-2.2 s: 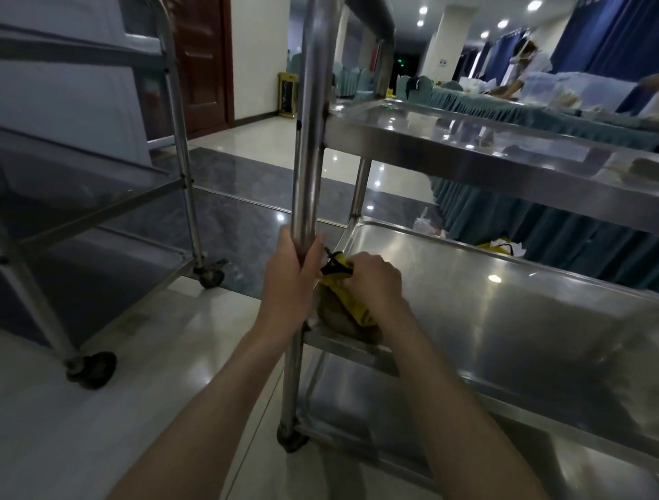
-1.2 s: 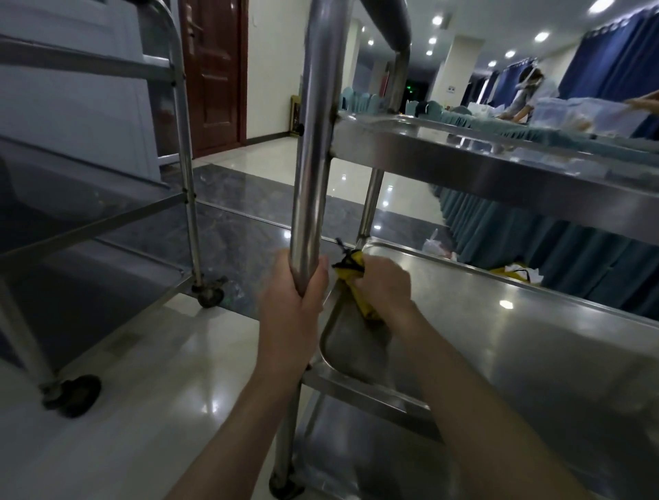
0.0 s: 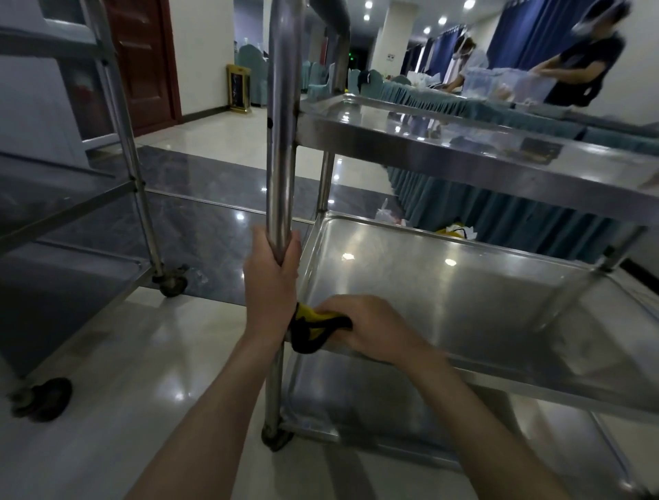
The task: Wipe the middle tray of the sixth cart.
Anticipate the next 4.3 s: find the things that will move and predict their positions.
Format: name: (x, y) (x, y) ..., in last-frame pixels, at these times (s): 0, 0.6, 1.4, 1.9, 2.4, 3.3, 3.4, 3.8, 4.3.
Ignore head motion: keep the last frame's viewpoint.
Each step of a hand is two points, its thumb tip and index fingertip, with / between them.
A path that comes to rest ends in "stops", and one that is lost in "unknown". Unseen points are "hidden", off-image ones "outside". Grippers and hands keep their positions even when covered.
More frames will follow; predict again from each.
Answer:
yellow and black cleaning cloth: (315, 326) (322, 246) (405, 228) (327, 246) (316, 310) (328, 405) (313, 410) (296, 382) (295, 386)
left hand: (295, 229)/(286, 244) (301, 232)/(294, 245) (296, 231)/(281, 250) (299, 232)/(285, 249) (298, 240)/(289, 247) (275, 352)/(269, 332) (287, 361)/(281, 355) stops
right hand: (321, 330)/(315, 313) (326, 250)/(332, 242) (412, 231)/(413, 228) (341, 249)/(329, 230) (333, 315)/(318, 297) (337, 419)/(332, 395) (325, 418)/(319, 401) (307, 381)/(299, 363) (301, 380)/(301, 361)

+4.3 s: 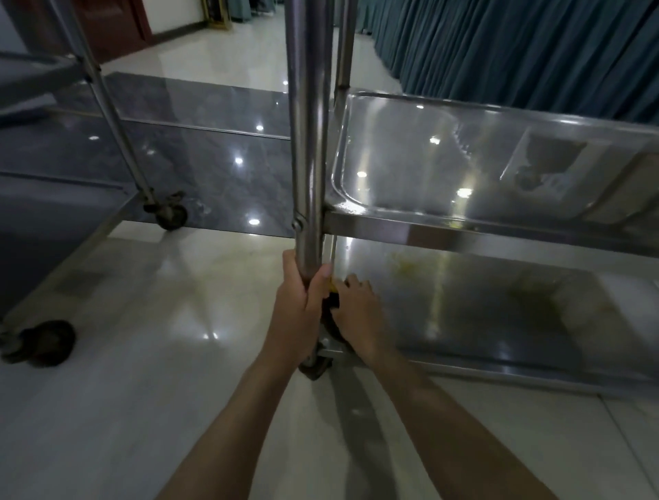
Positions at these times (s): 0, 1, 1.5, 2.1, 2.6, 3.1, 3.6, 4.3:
yellow and black cleaning cloth: (331, 307) (333, 331) (477, 348) (446, 346) (623, 354) (583, 359) outside outside
left hand: (325, 263)/(319, 262) (321, 264)/(314, 266) (329, 266)/(308, 271) (464, 386)/(442, 359) (535, 448)/(513, 406) (541, 413)/(534, 365) (530, 442)/(524, 394) (540, 418)/(525, 386)
right hand: (337, 300)/(334, 279) (351, 351)/(342, 327) (500, 362)/(485, 337) (471, 375)/(462, 353) (656, 376)/(638, 344) (618, 386)/(592, 351) outside outside

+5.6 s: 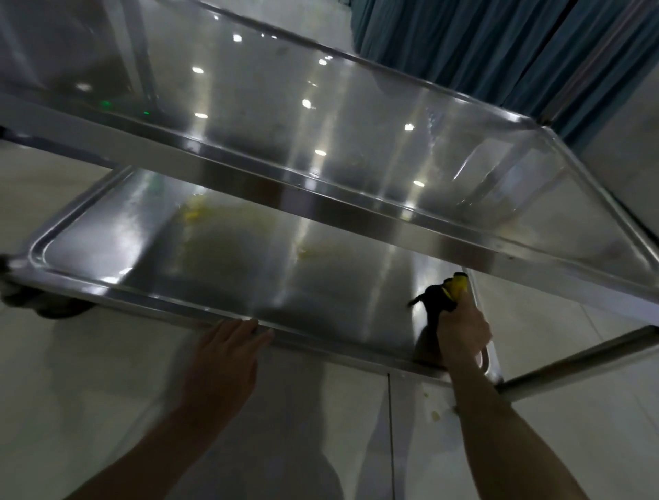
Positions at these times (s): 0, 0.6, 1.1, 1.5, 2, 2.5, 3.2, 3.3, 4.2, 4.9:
yellow and black cleaning cloth: (443, 298) (249, 264) (343, 278) (162, 238) (249, 251) (248, 238) (194, 226) (242, 238) (127, 205) (36, 244)
left hand: (248, 366)/(265, 342) (137, 324)/(185, 290) (71, 358)/(121, 321) (87, 323)/(122, 309) (82, 318)/(111, 300) (78, 311)/(103, 299) (71, 303)/(95, 301) (74, 300)/(100, 294) outside outside
right hand: (453, 320)/(454, 302) (263, 284)/(268, 250) (348, 289)/(365, 273) (164, 250)/(184, 220) (258, 274)/(269, 245) (251, 250)/(266, 228) (212, 237)/(211, 208) (258, 258)/(264, 223) (141, 221)/(144, 188) (63, 266)/(51, 226)

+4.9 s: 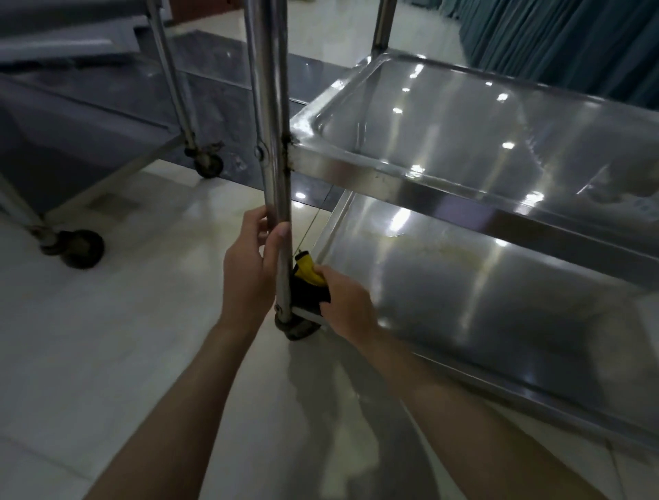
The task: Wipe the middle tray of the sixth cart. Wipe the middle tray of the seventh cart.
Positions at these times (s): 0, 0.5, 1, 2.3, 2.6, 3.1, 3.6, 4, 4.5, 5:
yellow and black cleaning cloth: (308, 282) (397, 334) (348, 316) hidden hidden hidden hidden outside outside outside
right hand: (326, 302)/(318, 267) (423, 358)/(408, 317) (359, 325)/(355, 301) unknown

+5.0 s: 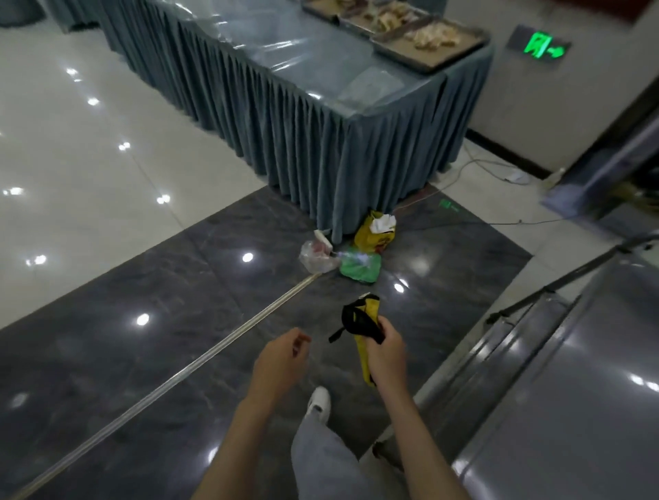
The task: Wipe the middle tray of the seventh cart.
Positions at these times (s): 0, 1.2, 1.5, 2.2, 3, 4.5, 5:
yellow and black cleaning cloth: (364, 322) (475, 248) (496, 269) (497, 308) (533, 343) (506, 336) (521, 378)
left hand: (305, 345)/(308, 346) (450, 221)/(450, 223) (483, 236)/(484, 239) (522, 284)/(532, 280) (530, 303)/(534, 302) (525, 304)/(528, 294) (490, 343)/(502, 336)
right hand: (365, 330)/(361, 320) (469, 254)/(475, 243) (492, 273)/(494, 266) (494, 306)/(495, 308) (533, 347)/(539, 345) (505, 343)/(518, 338) (514, 382)/(528, 386)

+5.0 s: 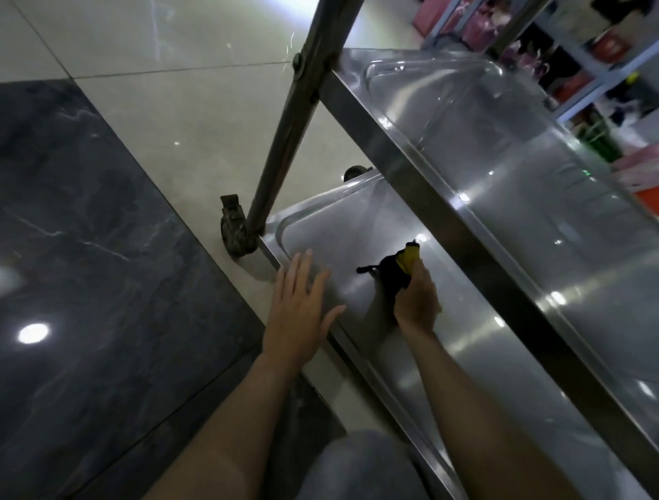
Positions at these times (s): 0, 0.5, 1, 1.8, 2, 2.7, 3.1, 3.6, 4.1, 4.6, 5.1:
yellow and black cleaning cloth: (398, 268) (365, 267) (479, 344) (483, 363) (541, 429) (475, 380) outside (496, 407) outside outside outside
left hand: (340, 304)/(323, 268) (347, 312)/(324, 280) (369, 331)/(342, 284) (392, 365)/(360, 318) (418, 383)/(407, 335) (434, 425)/(436, 357) (445, 436)/(450, 369) (455, 452)/(452, 376) (457, 451)/(453, 376) (458, 454)/(457, 381) (453, 439)/(449, 377)
right hand: (410, 285)/(416, 264) (385, 287)/(386, 251) (490, 350)/(496, 339) (499, 392)/(496, 373) (541, 438)/(543, 432) (495, 407)/(498, 374) outside (505, 437)/(520, 407) outside outside outside

